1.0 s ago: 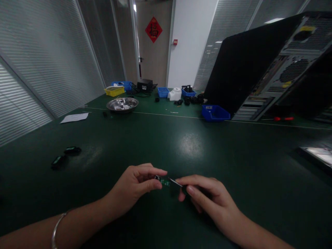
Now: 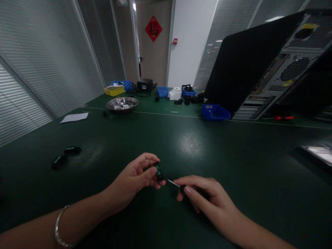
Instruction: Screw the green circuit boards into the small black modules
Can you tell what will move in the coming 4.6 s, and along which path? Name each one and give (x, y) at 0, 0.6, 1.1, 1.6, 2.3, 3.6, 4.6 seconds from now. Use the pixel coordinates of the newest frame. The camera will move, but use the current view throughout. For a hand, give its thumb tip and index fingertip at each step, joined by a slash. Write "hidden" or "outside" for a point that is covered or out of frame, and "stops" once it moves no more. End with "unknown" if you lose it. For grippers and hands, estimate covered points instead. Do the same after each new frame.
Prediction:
small screwdriver: (182, 187) (181, 188) (178, 192) (178, 198) (178, 197) (201, 176) (189, 198)
small black module: (159, 172) (157, 178) (159, 182) (159, 177) (161, 177) (162, 180) (167, 194)
green circuit board: (159, 171) (157, 182) (159, 187) (159, 184) (160, 203) (184, 179) (171, 198)
left hand: (160, 168)/(159, 164) (160, 168)/(169, 170) (164, 176)/(171, 179) (162, 172)/(170, 172) (164, 174)/(169, 171) (164, 186)/(168, 166) (171, 209)/(175, 181)
right hand: (183, 188)/(171, 185) (182, 188)/(170, 184) (180, 194)/(167, 189) (181, 200)/(167, 195) (181, 200)/(167, 194) (183, 174)/(178, 171) (172, 202)/(169, 193)

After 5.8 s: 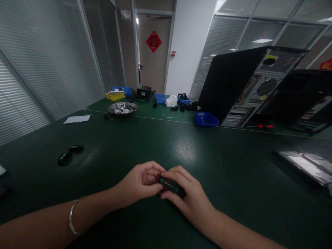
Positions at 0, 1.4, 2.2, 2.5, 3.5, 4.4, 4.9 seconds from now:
small screwdriver: (176, 189) (181, 186) (178, 177) (183, 172) hidden (174, 177) (173, 177)
small black module: (162, 183) (59, 155) (73, 157) (78, 157) stops
green circuit board: (162, 181) hidden hidden (78, 155) stops
small black module: (64, 159) hidden (110, 146) (163, 161) (159, 167) (160, 170) (160, 173)
left hand: (164, 189)/(167, 176) (71, 151)/(69, 151) (110, 146)/(112, 144) (164, 165)/(165, 160) (162, 170)/(161, 165) (163, 173)/(162, 168) (163, 176)/(164, 171)
right hand: (162, 194)/(159, 177) (173, 185)/(165, 186) (173, 182)/(168, 173) (179, 172)/(174, 160) (172, 176)/(162, 170) (174, 179)/(166, 177) (174, 179)/(167, 180)

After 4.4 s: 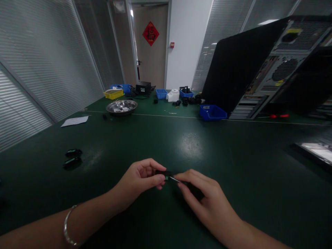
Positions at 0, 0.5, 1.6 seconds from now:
small black module: (164, 175) (164, 179) (165, 182)
right hand: (180, 185)/(171, 183) (181, 185)/(173, 188) (179, 188)/(173, 192)

